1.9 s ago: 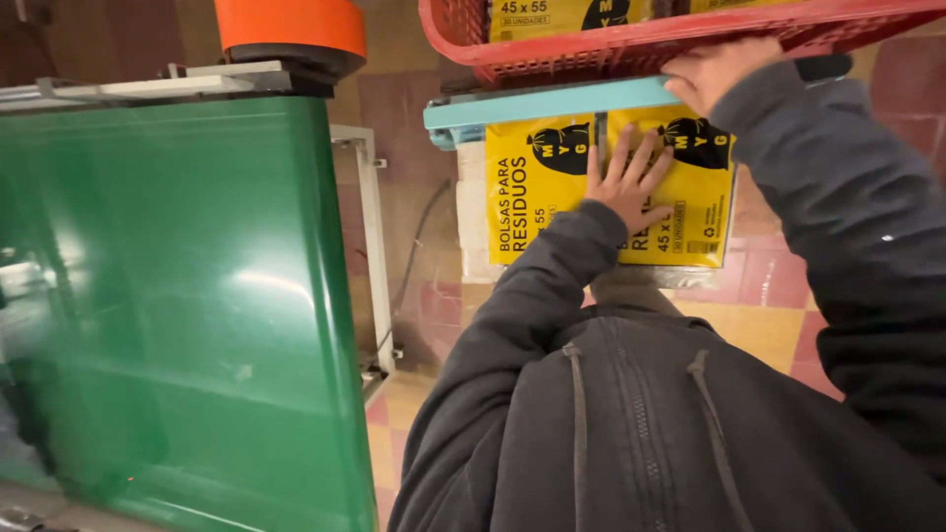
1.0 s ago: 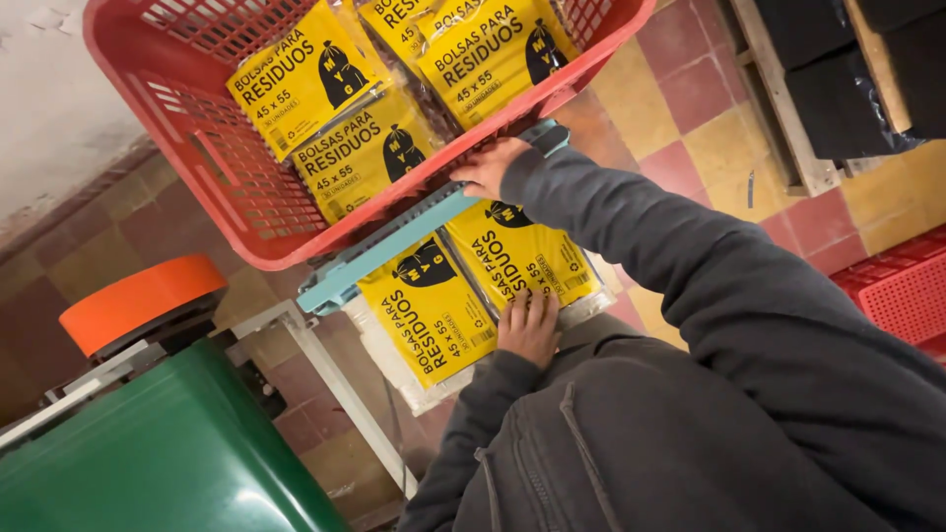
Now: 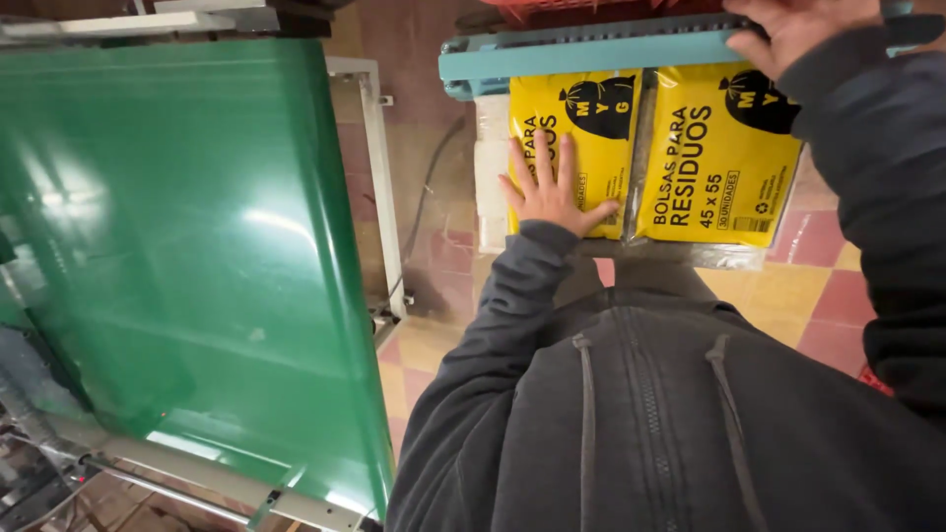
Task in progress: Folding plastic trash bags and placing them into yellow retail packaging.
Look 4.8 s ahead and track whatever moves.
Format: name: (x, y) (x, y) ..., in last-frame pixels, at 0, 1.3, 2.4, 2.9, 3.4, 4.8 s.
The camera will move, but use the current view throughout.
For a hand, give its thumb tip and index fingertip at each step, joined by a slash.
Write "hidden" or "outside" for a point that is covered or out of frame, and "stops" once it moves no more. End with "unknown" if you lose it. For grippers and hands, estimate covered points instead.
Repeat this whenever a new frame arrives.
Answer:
teal heat sealer arm: (687, 49) (672, 58) (479, 130) (479, 130) (479, 130) hidden
filled yellow trash bag package: (572, 154) (577, 153) (627, 180) (721, 104) hidden hidden
filled yellow trash bag package: (715, 155) (715, 155) (582, 119) (734, 32) hidden hidden
stack of black trash bags: hidden (258, 427) (258, 427) (258, 427) (258, 427) (275, 454)
left hand: (617, 207)/(563, 137) (566, 172)/(510, 141) (594, 179)/(570, 150) (549, 322)/(487, 298) (358, 433)/(321, 448) (374, 494)/(357, 497)
right hand: (740, 43)/(746, 14) (739, 37)/(762, 7) (664, 196)/(681, 168) (796, 125)/(797, 54) (366, 197)/(348, 187) (327, 426)/(291, 405)

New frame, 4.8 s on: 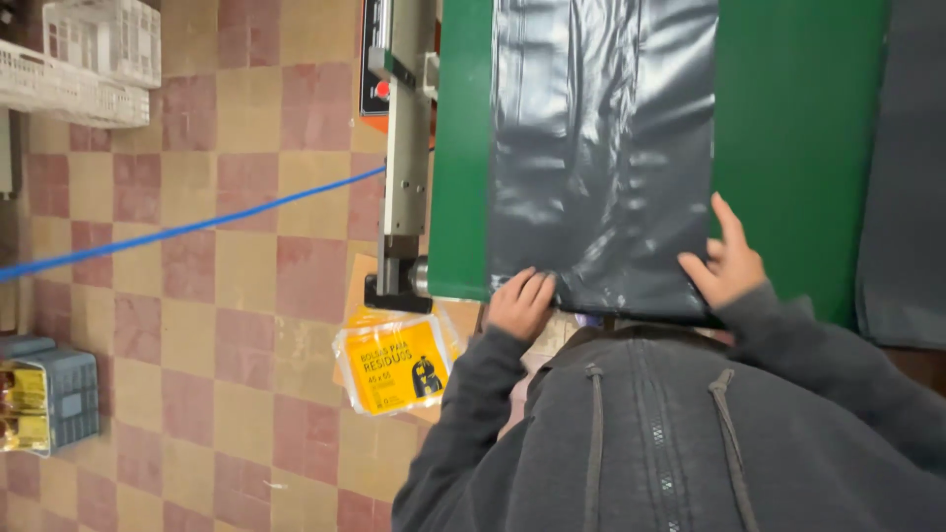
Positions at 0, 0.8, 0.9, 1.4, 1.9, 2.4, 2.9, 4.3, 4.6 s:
stack of black trash bags: (603, 148) (631, 108) (633, 107) (630, 145) (635, 137) (647, 162) (667, 197) (698, 204) (698, 204)
stack of black trash bags: (908, 185) (908, 185) (908, 185) (908, 185) (908, 185) (908, 185) (908, 185) (855, 176) (823, 206)
left hand: (551, 304)/(551, 285) (518, 158)/(519, 136) (527, 147)/(525, 133) (517, 132)/(512, 132) (605, 127)/(601, 93) (561, 237)/(556, 210) (597, 179)/(584, 181) (813, 175)/(798, 164) (780, 199)/(754, 192)
right hand: (686, 262)/(715, 203) (684, 9)/outside (680, 7)/outside (720, 153)/(699, 141) (601, 119)/(613, 88) (619, 228)/(632, 171) (693, 239)/(684, 229) outside (945, 82)/outside

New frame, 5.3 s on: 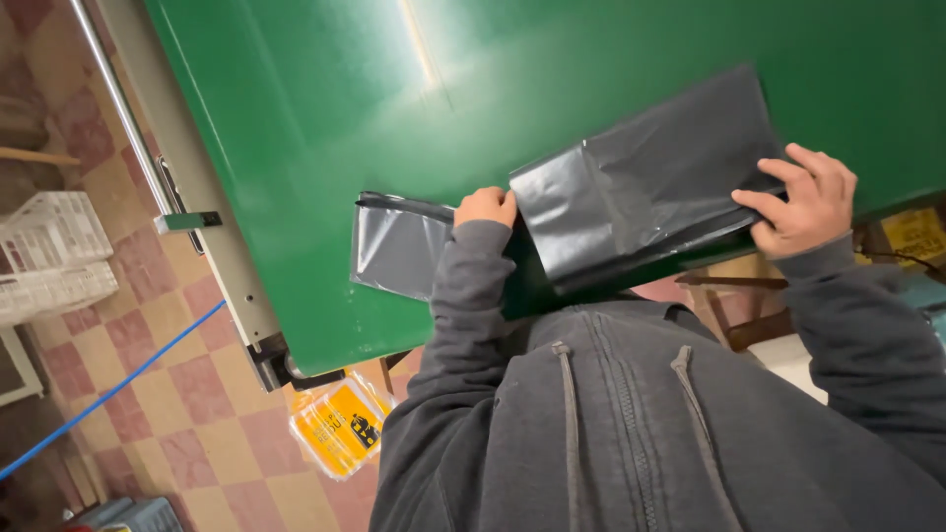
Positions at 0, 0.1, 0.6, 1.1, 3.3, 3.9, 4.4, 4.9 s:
stack of black trash bags: (647, 180) (649, 183) (649, 180) (667, 183) (693, 165) (704, 249) (723, 258) (737, 243)
yellow printed packaging sleeve: hidden hidden hidden hidden (323, 286) (573, 99) (566, 110) (570, 107)
left hand: (510, 194)/(505, 194) (524, 183)/(512, 171) (614, 232)/(577, 170) (636, 260)/(632, 258) (357, 304)/(351, 299) (608, 180)/(598, 164) (603, 179)/(597, 163) (617, 168)/(618, 157)
right hand: (765, 212)/(742, 195) (755, 223)/(743, 201) (658, 197)/(670, 131) (652, 281)/(625, 260) (688, 196)/(690, 168) (732, 266)/(734, 233) (752, 270)/(752, 239) (754, 264)/(769, 227)

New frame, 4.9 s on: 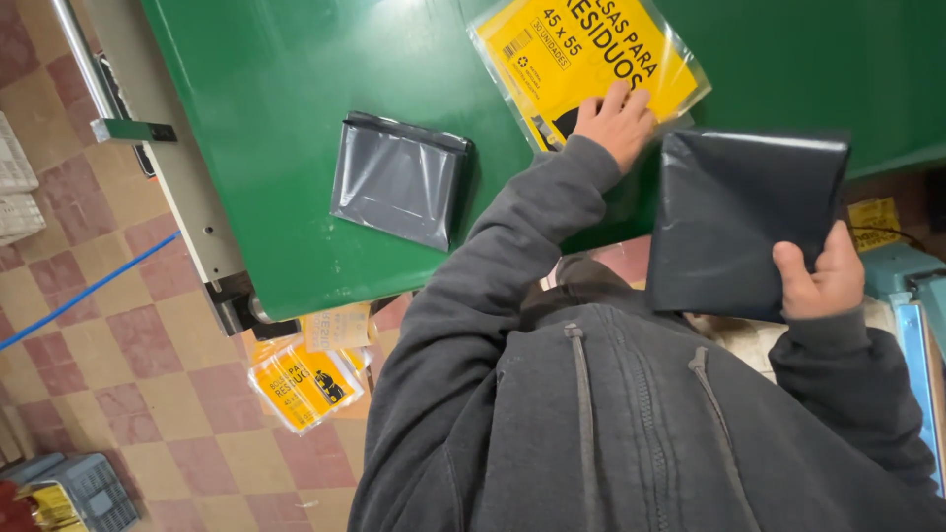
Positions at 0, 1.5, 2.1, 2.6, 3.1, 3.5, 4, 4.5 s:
stack of black trash bags: (399, 180) (399, 180) (399, 180) (399, 180) (431, 169) (440, 184) (690, 248) (657, 232)
stack of black trash bags: (745, 222) (641, 191) (639, 199) (700, 29) hidden hidden hidden hidden
yellow printed packaging sleeve: (588, 62) (618, 52) (626, 85) (734, 0) (776, 34) stops
yellow printed packaging sleeve: hidden (530, 55) (530, 55) (530, 55) (530, 55) (530, 55) (578, 76) (589, 63)
left hand: (639, 132)/(641, 119) (562, 146)/(551, 137) (570, 186)/(565, 175) (601, 94)/(585, 90) (378, 138)/(352, 127) (393, 136)/(385, 128) (594, 166)/(591, 138) (600, 144)/(598, 131)
right hand: (779, 241)/(799, 204) (702, 107)/(701, 115) (708, 143)/(710, 155) unknown

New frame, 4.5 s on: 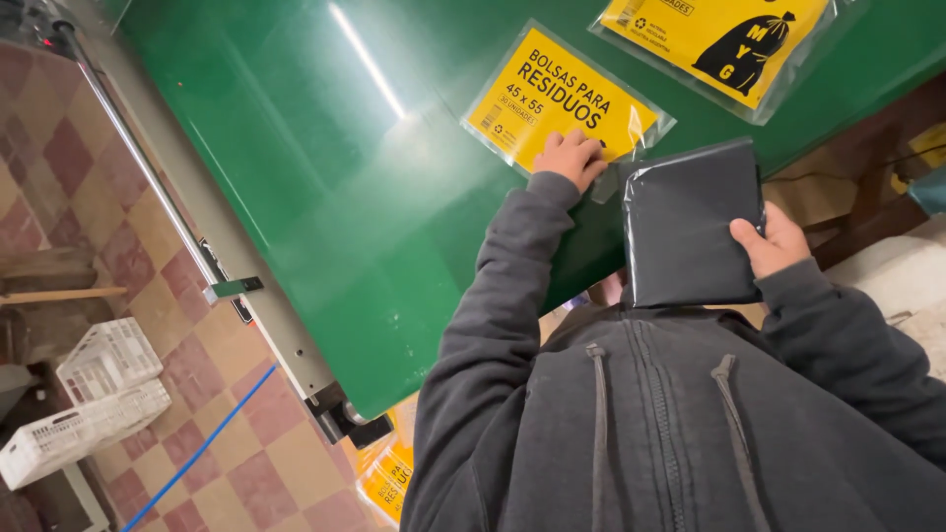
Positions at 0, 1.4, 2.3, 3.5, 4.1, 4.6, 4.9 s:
stack of black trash bags: (692, 225) (613, 223) (611, 253) hidden hidden hidden hidden
yellow printed packaging sleeve: (721, 37) (721, 37) (721, 37) (721, 37) outside outside (862, 140)
yellow printed packaging sleeve: (565, 106) (562, 82) (573, 174) outside (715, 2) (780, 14) (869, 300)
left hand: (604, 167)/(597, 157) (584, 177)/(573, 167) (558, 270)/(553, 272) (684, 55)/(675, 63) (787, 34)/outside (784, 77)/outside (839, 262)/(858, 194)
right hand: (734, 223)/(731, 204) (643, 175)/(646, 167) (665, 218)/(670, 224) outside (788, 18)/(802, 13) outside (929, 267)/(917, 227)

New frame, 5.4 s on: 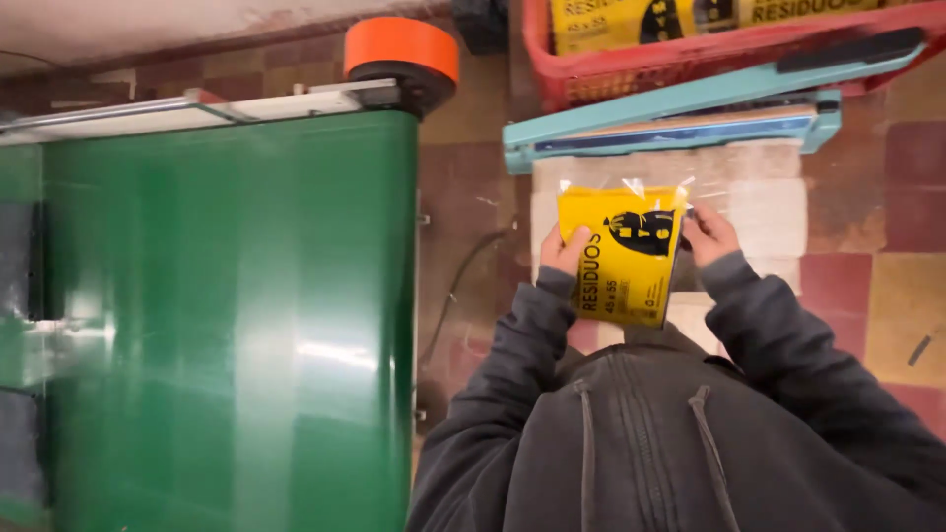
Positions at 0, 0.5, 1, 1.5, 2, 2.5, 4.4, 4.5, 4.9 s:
teal heat sealer arm: (717, 90) (717, 90) (717, 90) (717, 90) (717, 90) (689, 133) hidden hidden (669, 157)
yellow printed packaging sleeve: (558, 237) (723, 232) (728, 204) (731, 185) (741, 160) (734, 185) (721, 178) stops
yellow printed packaging sleeve: (621, 254) (641, 247) (604, 209) (611, 195) (607, 183) (607, 191) stops
left hand: (584, 228)/(583, 212) (590, 191)/(582, 193) (553, 153)/(545, 161) (587, 160)/(567, 151) (665, 191)/(645, 142) (735, 197)/(732, 140) (649, 238)/(609, 180) (645, 249)/(605, 193) (637, 256)/(602, 206)
right hand: (685, 217)/(685, 205) (747, 190)/(751, 180) (793, 164)/(808, 137) (745, 175)/(772, 137) (684, 177)/(691, 131) (734, 88)/(733, 74) unknown

